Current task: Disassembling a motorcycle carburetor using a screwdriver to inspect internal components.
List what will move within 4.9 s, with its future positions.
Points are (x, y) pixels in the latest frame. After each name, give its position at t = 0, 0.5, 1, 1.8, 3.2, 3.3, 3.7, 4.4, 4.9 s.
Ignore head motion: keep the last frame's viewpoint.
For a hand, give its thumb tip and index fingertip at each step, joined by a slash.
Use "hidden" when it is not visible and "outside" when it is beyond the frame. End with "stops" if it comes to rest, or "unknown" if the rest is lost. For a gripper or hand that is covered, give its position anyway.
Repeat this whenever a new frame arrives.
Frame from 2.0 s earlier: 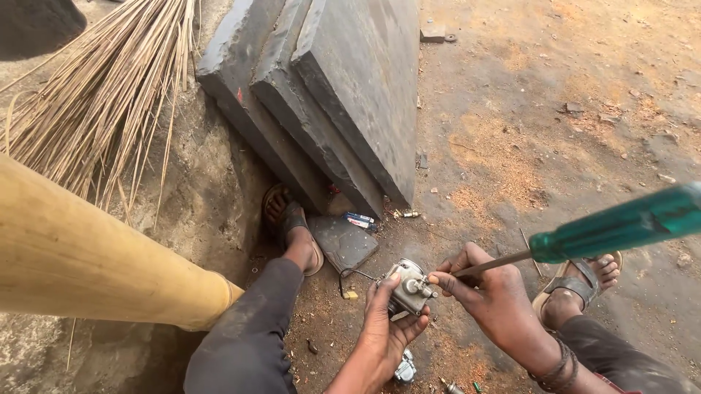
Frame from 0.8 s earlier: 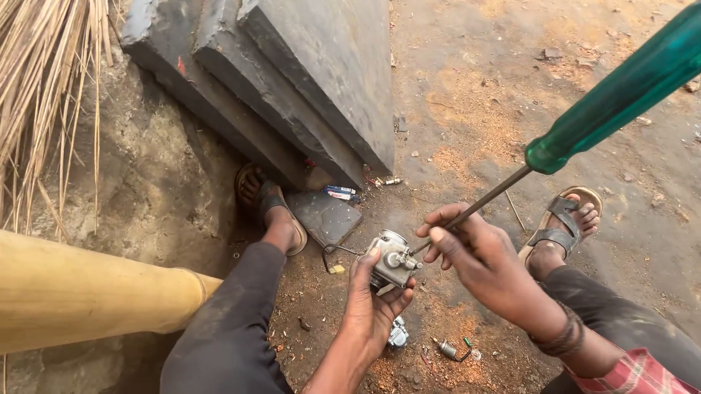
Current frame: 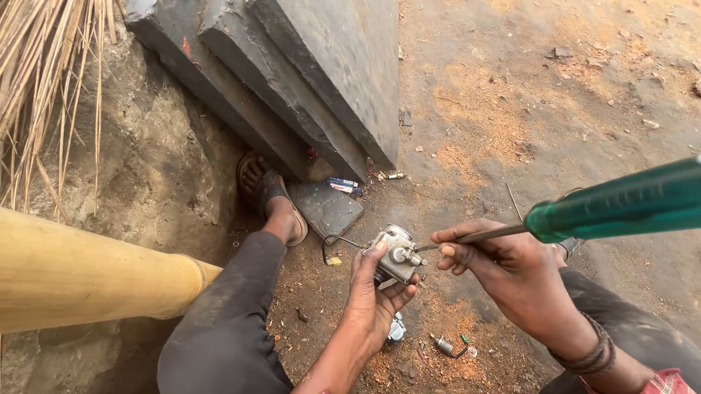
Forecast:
gray metal carburetor with black wire: (395, 255) (400, 258) (403, 259) (402, 258) (403, 258) (405, 259) (404, 258) (401, 258) (408, 262)
long green-handled screwdriver: (548, 222) (559, 193) (564, 172) (564, 205) (555, 198) (559, 191) (562, 156) (558, 187) (553, 139)
left hand: (381, 244)/(383, 249) (385, 245)/(387, 251) (387, 246)/(386, 251) (386, 246)/(386, 251) (390, 248)/(382, 249) (393, 250)/(374, 249) (391, 249)/(380, 248) (388, 248)/(386, 250) (396, 251)/(377, 249)
right hand: (450, 253)/(441, 236) (463, 243)/(447, 223) (459, 245)/(450, 224) (452, 254)/(444, 240) (454, 255)/(466, 240) (446, 250)/(459, 233) (465, 239)/(455, 224) (452, 247)/(453, 240) (459, 234)/(459, 217)

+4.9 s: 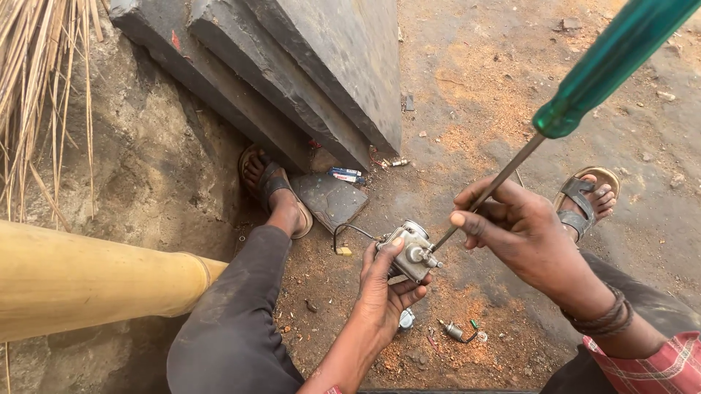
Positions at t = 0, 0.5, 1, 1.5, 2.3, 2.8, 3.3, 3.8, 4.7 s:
long green-handled screwdriver: (554, 119) (529, 161) (547, 134) (572, 155) (543, 180) (558, 179) (547, 202) (553, 199) (567, 203)
left hand: (397, 242)/(379, 241) (395, 241)/(382, 242) (395, 242)/(382, 242) (402, 243)/(384, 244) (398, 245)/(381, 249) (400, 247)/(373, 248) (399, 248)/(369, 250) (397, 247)/(365, 253) (393, 242)/(362, 251)
right hand: (461, 221)/(460, 204) (456, 231)/(453, 218) (463, 229)/(470, 184) (594, 200)/(538, 155) (538, 195)/(538, 163) (553, 199)/(574, 168) (545, 223)/(542, 185) (530, 212)/(554, 176) (568, 187)/(615, 110)

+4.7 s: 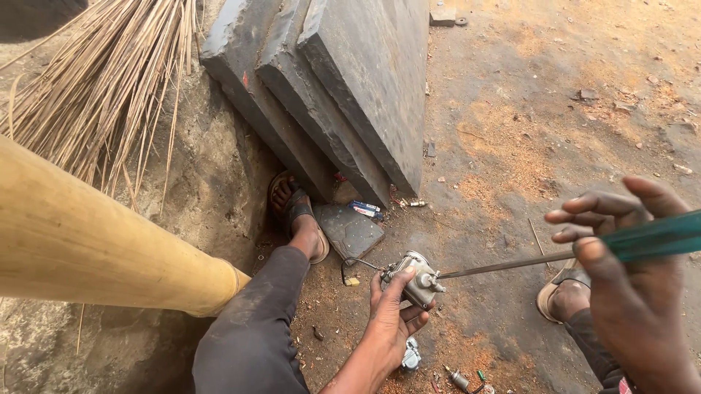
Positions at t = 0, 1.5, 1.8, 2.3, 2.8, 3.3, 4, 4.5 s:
gray metal carburetor with black wire: (416, 279) (414, 282) (413, 279) (410, 273) (412, 277) (402, 275) stops
long green-handled screwdriver: (580, 253) (573, 266) (576, 269) (574, 266) (578, 250) stops
left hand: (410, 271)/(376, 277) (412, 276)/(379, 275) (410, 274)/(376, 273) (407, 270)/(371, 269) (405, 266)/(374, 271) stops
right hand: (581, 239)/(626, 176) (630, 260)/(611, 232) (604, 268)/(601, 241) (587, 232)/(613, 238) (650, 235)/(649, 186) (628, 233)/(688, 197) (638, 246)/(640, 214) (644, 249)/(644, 245)

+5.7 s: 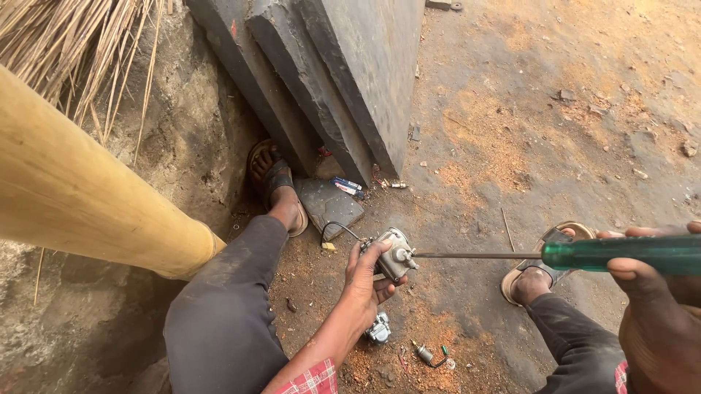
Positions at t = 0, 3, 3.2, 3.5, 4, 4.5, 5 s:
gray metal carburetor with black wire: (392, 255) (369, 234) (369, 229) (363, 209) (357, 196) (362, 204) (370, 200)
long green-handled screwdriver: (552, 255) hidden (414, 361) (395, 334) (387, 333) (393, 326) (395, 329)
left hand: (387, 245)/(359, 243) (346, 231)/(342, 203) (347, 229)/(342, 201) (344, 214)/(340, 191) (339, 200)/(334, 181) (334, 193)/(354, 190) (348, 199)/(353, 182)

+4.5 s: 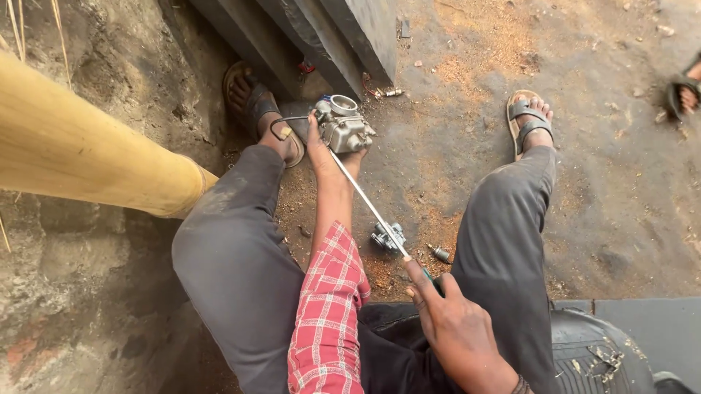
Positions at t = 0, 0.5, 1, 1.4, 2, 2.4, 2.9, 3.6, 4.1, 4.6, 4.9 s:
gray metal carburetor with black wire: (343, 125) (349, 117) (360, 119) (365, 135) (381, 142) (377, 142) (370, 140) (381, 138) (371, 153) (324, 134) (302, 126)
long green-handled screwdriver: (391, 235) (394, 238) (397, 236) (435, 253) (432, 243) (439, 232) (436, 232) (451, 252) (457, 227) (383, 202) (339, 207)
left hand: (308, 116)/(332, 112) (325, 119)/(327, 101) (335, 116)/(329, 95) (343, 124)/(346, 116) (364, 135)/(355, 126) (368, 132)/(351, 121) (367, 126)/(347, 114) (371, 125)/(355, 110) (359, 134)/(343, 138) (303, 122)/(320, 123) (282, 112)/(300, 113)
right hand: (416, 299)/(409, 258) (415, 301)/(412, 260) (425, 297)/(424, 263) (457, 316)/(458, 279) (450, 298)/(451, 266) (461, 297)/(458, 257) (462, 291)/(457, 250) (496, 282)/(465, 275) (515, 257)/(528, 238) (423, 258)/(404, 211) (357, 254)/(360, 217)

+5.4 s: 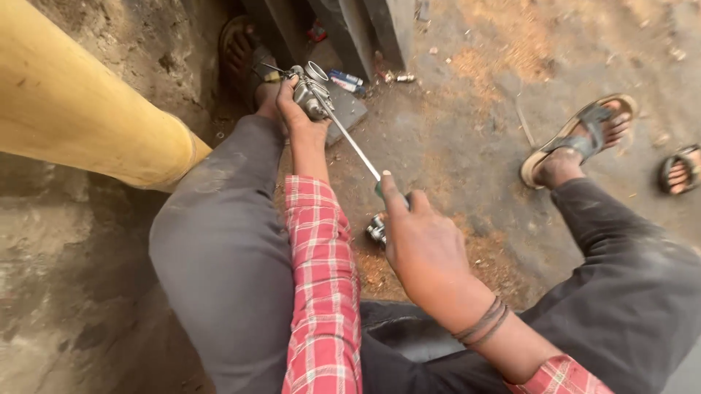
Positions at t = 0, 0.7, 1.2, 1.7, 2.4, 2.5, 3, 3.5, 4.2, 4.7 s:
gray metal carburetor with black wire: (311, 92) (309, 94) (321, 105) (325, 100) (300, 80) (297, 79) (292, 86) (289, 86) (296, 84) (294, 89)
long green-handled screwdriver: (366, 162) (360, 161) (365, 155) (380, 152) (384, 163) (377, 161) (368, 166) (367, 168) (364, 158) (386, 160)
left hand: (289, 74)/(294, 77) (288, 78)/(310, 80) (306, 83)/(307, 86) (309, 79)/(301, 82) (274, 77)/(299, 67) (271, 83)/(301, 65) (268, 88)/(298, 68) (267, 91)/(295, 70) (272, 87)/(305, 72) (269, 93)/(301, 80)
right hand: (380, 218)/(386, 174) (388, 218)/(367, 166) (385, 217)/(368, 174) (401, 207)/(382, 172) (408, 217)/(413, 179) (401, 216)/(405, 179) (387, 219)/(392, 184) (387, 215)/(394, 186) (385, 205)/(380, 178) (402, 192)/(413, 155)

